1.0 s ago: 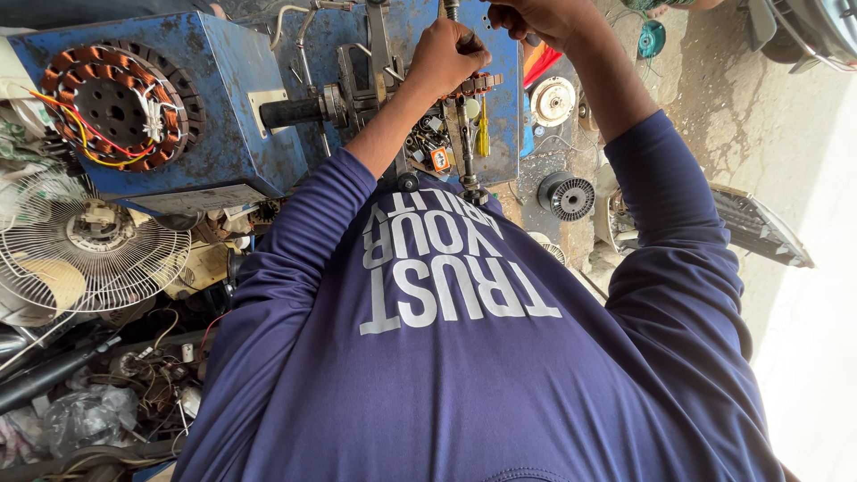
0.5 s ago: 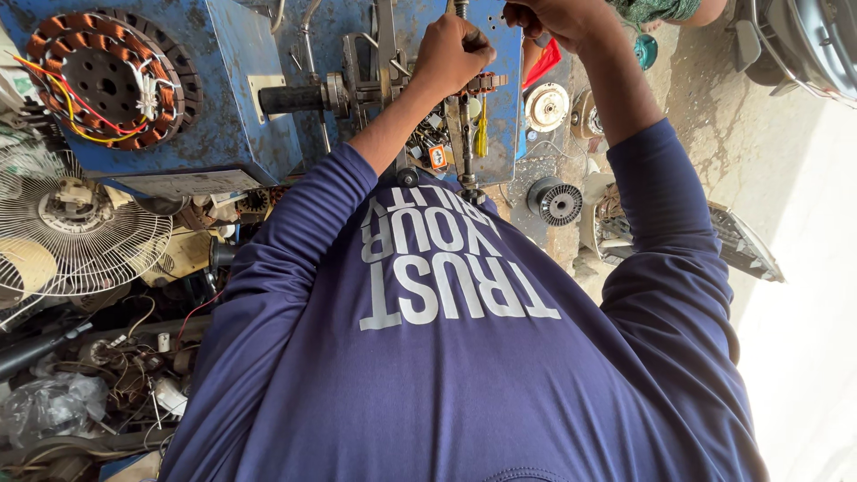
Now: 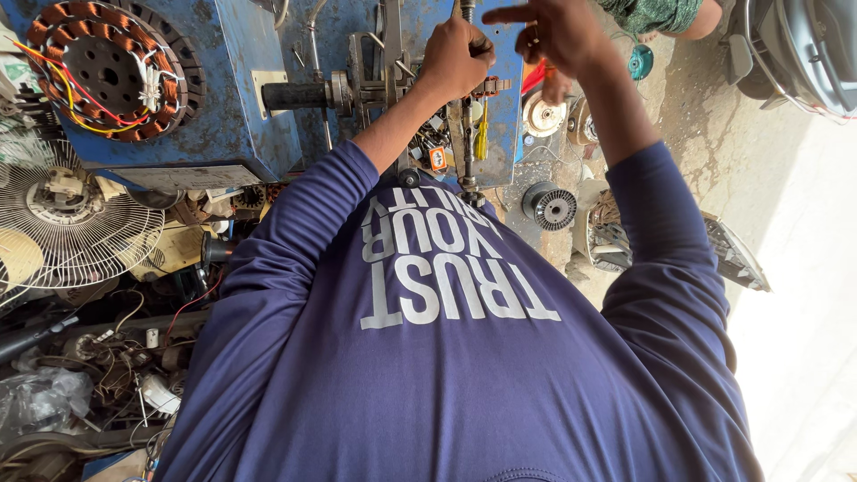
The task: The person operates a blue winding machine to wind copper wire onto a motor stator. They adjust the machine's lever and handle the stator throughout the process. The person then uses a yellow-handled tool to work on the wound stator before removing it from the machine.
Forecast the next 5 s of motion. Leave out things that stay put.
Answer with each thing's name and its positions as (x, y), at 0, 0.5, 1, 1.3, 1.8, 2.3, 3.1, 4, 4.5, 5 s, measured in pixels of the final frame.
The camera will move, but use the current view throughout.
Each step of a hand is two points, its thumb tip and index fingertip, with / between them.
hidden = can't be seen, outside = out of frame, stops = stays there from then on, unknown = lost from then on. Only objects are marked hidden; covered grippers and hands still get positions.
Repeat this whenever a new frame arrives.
right hand: (523, 0)/(497, 10) (516, 42)/(499, 20) (511, 64)/(513, 56) (525, 44)/(509, 43) (529, 72)/(513, 59) (528, 55)/(512, 65) (524, 31)/(516, 61) (529, 37)/(509, 51) (501, 41)/(520, 21) (483, 89)/(496, 108)

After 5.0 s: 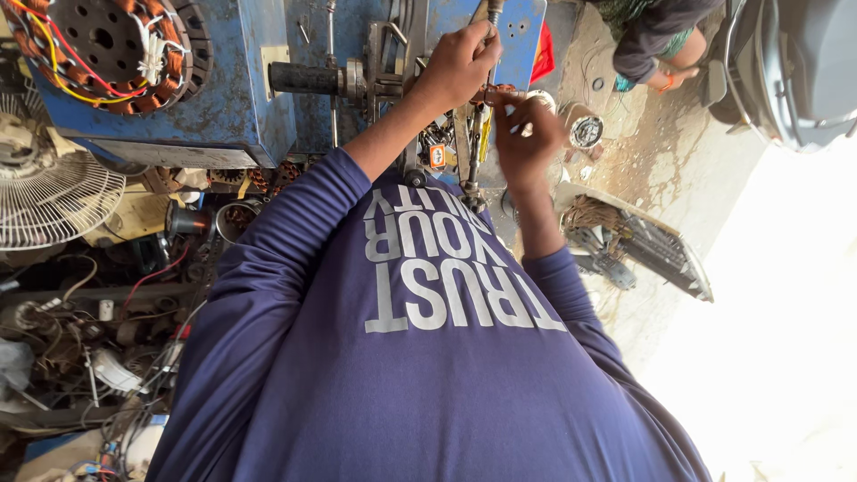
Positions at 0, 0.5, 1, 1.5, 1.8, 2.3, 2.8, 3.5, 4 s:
copper-wound motor stator with shaft: (494, 94) (494, 96) (493, 103) (501, 111) (508, 111) (483, 115) (362, 216) (353, 172) (369, 232)
left hand: (496, 51)/(492, 49) (494, 68)/(492, 44) (497, 78)/(490, 60) (475, 80)/(478, 71) (459, 107)/(463, 83) (442, 102)/(443, 75) (299, 194)/(367, 152) (311, 178)/(343, 128) (335, 231)/(359, 195)
right hand: (497, 95)/(508, 116) (480, 115)/(502, 135) (482, 115)/(504, 137) (489, 127)/(500, 136) (466, 125)/(451, 140) (479, 118)/(468, 133) (380, 224)/(395, 227) (348, 207)/(356, 202) (372, 256)/(376, 251)

